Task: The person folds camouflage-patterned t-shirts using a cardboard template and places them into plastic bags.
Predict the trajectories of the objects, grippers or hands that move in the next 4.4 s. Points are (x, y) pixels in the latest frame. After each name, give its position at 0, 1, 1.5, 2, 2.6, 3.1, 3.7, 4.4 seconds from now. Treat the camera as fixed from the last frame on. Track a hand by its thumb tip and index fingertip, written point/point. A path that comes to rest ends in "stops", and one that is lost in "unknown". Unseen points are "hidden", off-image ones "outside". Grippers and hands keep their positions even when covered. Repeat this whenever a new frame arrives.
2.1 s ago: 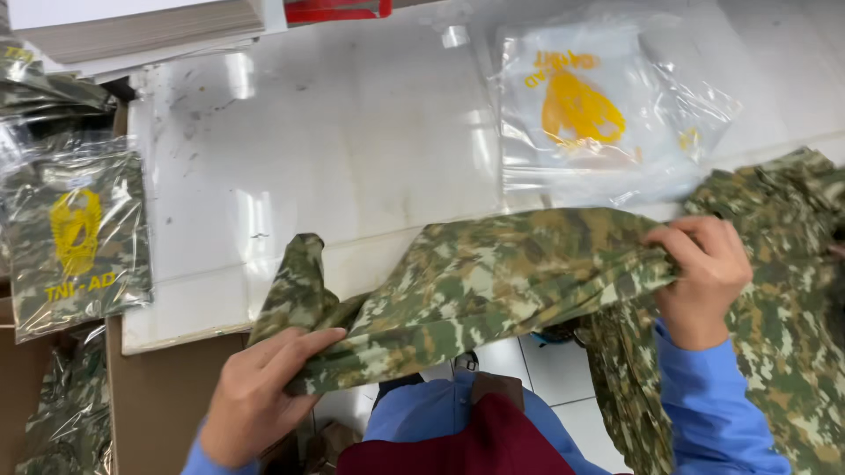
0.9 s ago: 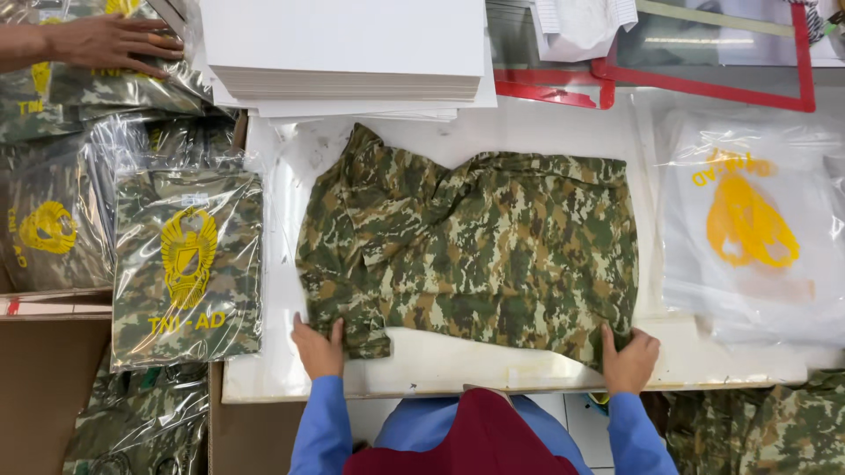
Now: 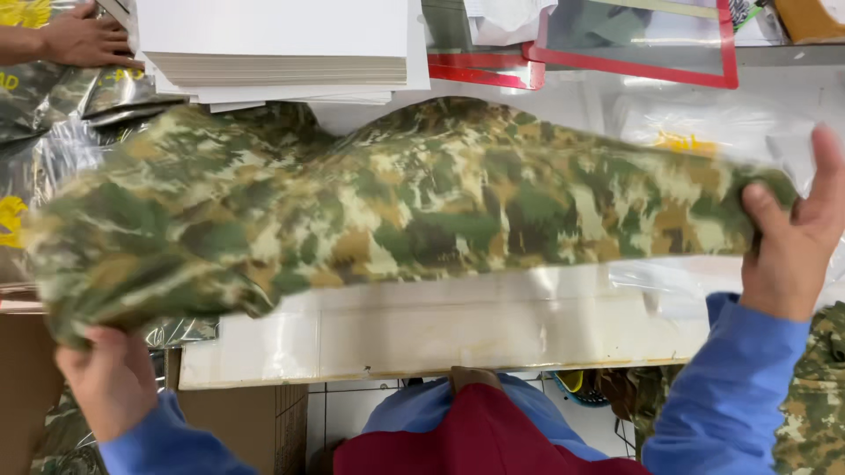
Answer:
camouflage t-shirt: (416, 205) (433, 231) (425, 234) (385, 199) (405, 221) stops
white cardboard template sheet: (275, 16) (275, 16) (275, 16) outside outside (304, 46) (341, 238) (312, 233)
left hand: (99, 325)/(84, 314) (340, 314)/(272, 279) (276, 256)/(246, 247) (512, 321)/(530, 272) (433, 285)/(429, 261) (285, 316)/(269, 316) (279, 308)/(273, 311) (277, 314)/(271, 315)
right hand: (749, 197)/(822, 141) (533, 269)/(545, 241) (401, 64)/(386, 42) (401, 55)/(392, 57) (423, 79)/(417, 84) (450, 117)/(454, 96) (444, 277)/(448, 261) (414, 299)/(426, 246)

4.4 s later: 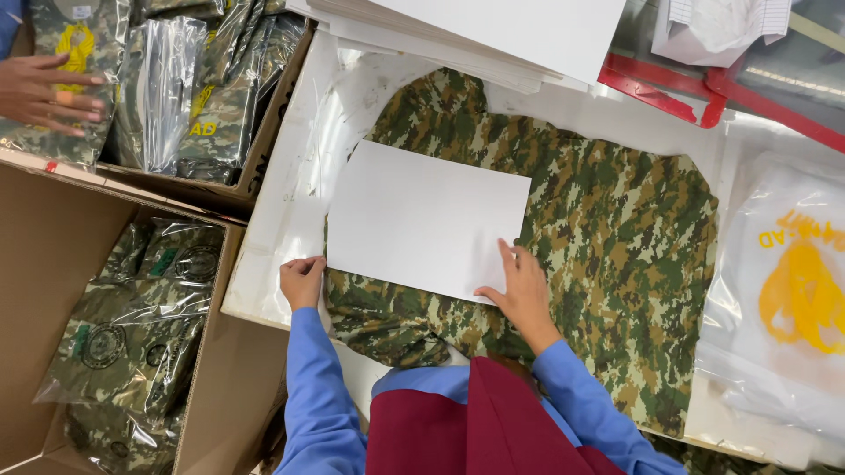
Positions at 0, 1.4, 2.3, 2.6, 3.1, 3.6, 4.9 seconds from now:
camouflage t-shirt: (548, 257) (613, 248) (608, 229) (589, 230) (594, 223) (580, 241) (599, 271)
white cardboard template sheet: (426, 222) (409, 197) stops
left hand: (327, 265)/(320, 263) (413, 238)/(378, 246) (396, 174)/(403, 188) (389, 197)/(391, 205) (435, 131)/(411, 78) (364, 207)/(365, 203) (423, 260)/(407, 235)
right hand: (474, 296)/(503, 245) (459, 284)/(447, 250) (695, 270)/(696, 260) (669, 289)/(673, 269) (562, 202)/(594, 153) (703, 261)/(692, 247) (556, 219)/(572, 218)

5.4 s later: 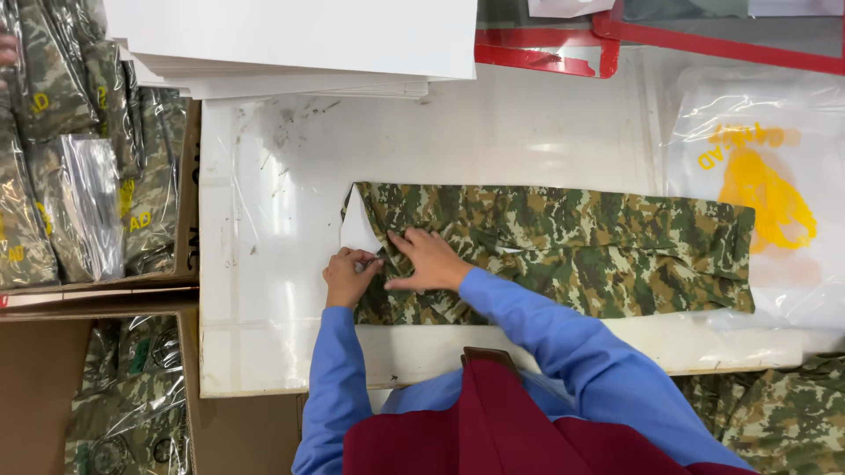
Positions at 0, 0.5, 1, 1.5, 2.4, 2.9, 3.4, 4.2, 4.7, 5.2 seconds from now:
camouflage t-shirt: (548, 253) (542, 252) (549, 250) (529, 252) (530, 257) (537, 251) (539, 246) (549, 249) (488, 240) (475, 234)
small clear plastic clip: hidden hidden hidden hidden hidden hidden (334, 259) (298, 263) (271, 267) (271, 267)
left hand: (386, 267)/(375, 267) (368, 252)/(364, 252) (378, 255)/(370, 262) (375, 251)/(365, 256) (371, 259)/(367, 262) (364, 259)/(360, 266) (367, 260)/(361, 262) (367, 255)/(361, 257) (308, 241)/(301, 244) (395, 248)/(369, 227)
right hand: (386, 296)/(390, 244) (387, 274)/(378, 262) (421, 250)/(405, 219) outside outside (423, 261)/(417, 253) (357, 251)/(359, 256) (367, 254)/(367, 255) (484, 230)/(490, 196) (614, 248)/(630, 242)

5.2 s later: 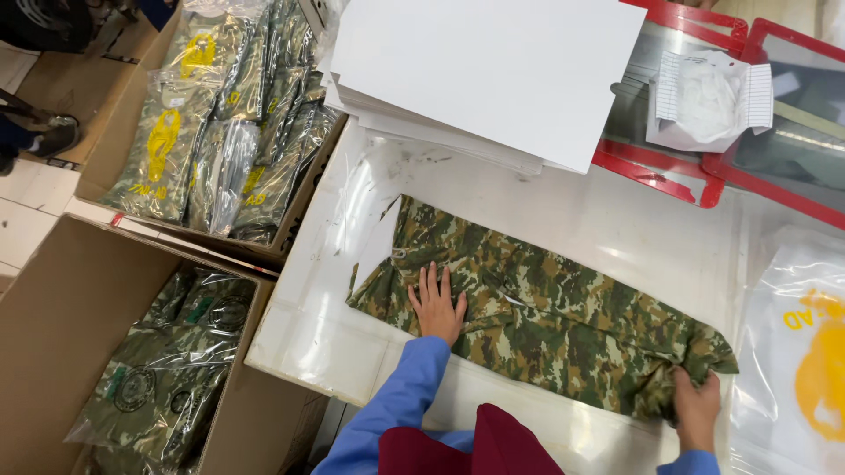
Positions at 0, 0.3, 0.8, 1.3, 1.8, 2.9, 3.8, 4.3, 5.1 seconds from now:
camouflage t-shirt: (541, 310) (601, 317) (511, 295) (534, 261) (568, 260) (552, 278) (559, 307) (550, 314) (550, 314)
white cardboard template sheet: (379, 244) (379, 244) (460, 278) (524, 305) (607, 322) hidden hidden hidden hidden
clear plastic bag with yellow emblem: (812, 369) (812, 369) (812, 369) (812, 369) (812, 369) (812, 369) (832, 351) (539, 237) (547, 238)
left hand: (465, 297)/(449, 271) (509, 324)/(493, 290) (444, 222)/(433, 221) (447, 282)/(426, 267) (511, 315)/(493, 310) (481, 333)/(468, 331) (534, 371)/(522, 330) (480, 298)/(482, 292) (578, 380)/(547, 303)
right hand: (681, 372)/(699, 373) (804, 324)/(766, 323) (457, 394)/(438, 347) (590, 310)/(610, 280) (601, 331)/(609, 334) (561, 378)/(576, 369) (785, 329)/(774, 312) (533, 354)/(531, 301) (546, 285)/(548, 292)

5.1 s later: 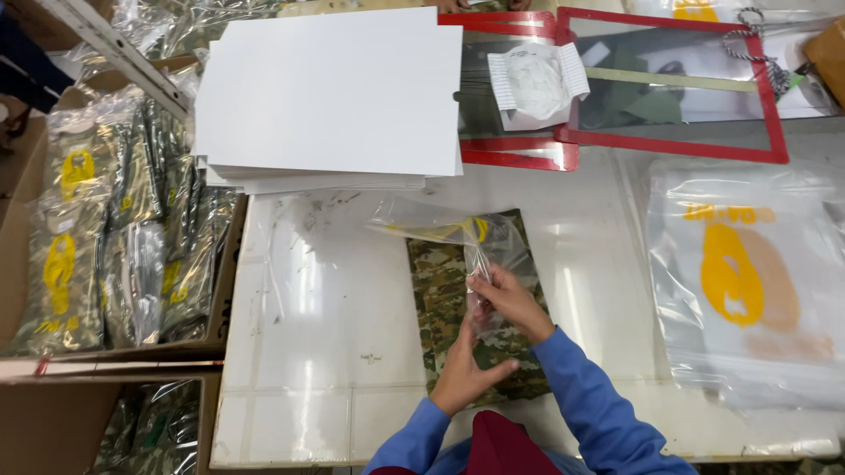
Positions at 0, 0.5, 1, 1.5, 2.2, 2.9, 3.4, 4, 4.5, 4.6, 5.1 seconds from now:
camouflage t-shirt: (475, 310) (475, 310) (475, 310) (475, 310) (475, 310) (475, 310) (475, 310) (475, 310) (475, 310) (475, 310) (501, 331)
clear plastic bag with yellow emblem: (456, 244) (453, 273) (460, 268) (447, 267) (458, 209) (462, 235) (454, 259) (455, 216) (460, 217) (460, 216) (443, 223)
left hand: (520, 365)/(476, 302) (460, 331)/(442, 357) (446, 343)/(416, 310) (402, 353)/(402, 338) (403, 252)/(390, 231) (412, 287)/(395, 262) (410, 354)/(403, 322) (397, 258)/(378, 229) (409, 255)/(385, 224) (410, 265)/(385, 234) (424, 346)/(397, 303)
right hand: (469, 287)/(474, 292) (465, 326)/(465, 327) (469, 330)/(459, 328) (534, 317)/(534, 308) (520, 220)/(530, 204) (523, 246)/(526, 238) (535, 315)/(536, 305) (523, 236)/(521, 220) (507, 223)/(517, 198) (508, 225)/(517, 199) (515, 254)/(531, 234)

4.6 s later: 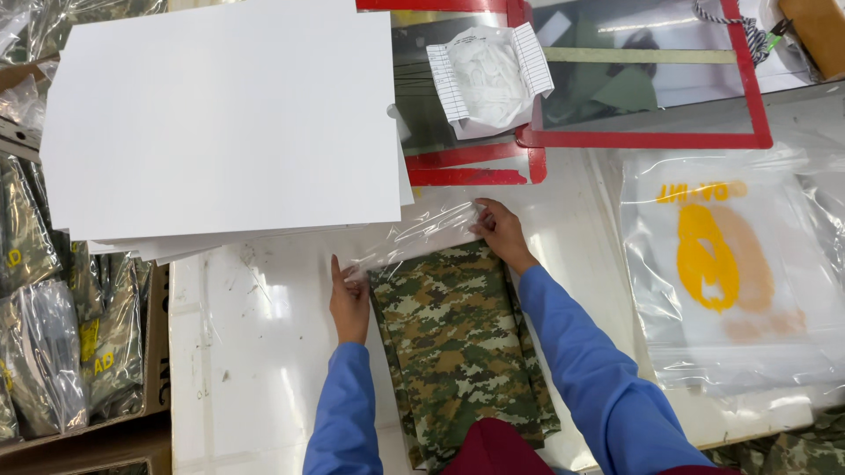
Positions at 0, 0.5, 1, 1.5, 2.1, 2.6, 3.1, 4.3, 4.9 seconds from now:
camouflage t-shirt: (462, 350) (471, 360) (458, 361) (458, 361) (458, 361) (470, 360) (456, 321) (441, 349) (473, 369)
clear plastic bag with yellow emblem: (412, 231) (394, 238) (398, 229) (421, 216) (431, 247) (466, 339) (451, 306) (385, 323) (313, 334)
left hand: (364, 290)/(329, 261) (392, 372)/(357, 330) (475, 245)/(474, 243) (473, 291)/(490, 275) (381, 362)/(380, 333) outside/(413, 448) (430, 439)/(419, 416) (272, 314)/(270, 316) (211, 290)/(209, 293)
right hand: (467, 232)/(474, 202) (478, 263)/(493, 238) (498, 266)/(499, 248) (506, 272)/(499, 255) (523, 332)/(510, 321) (565, 453)/(551, 440) (534, 400)/(549, 354) (528, 349)/(557, 292) (563, 364)/(587, 305)

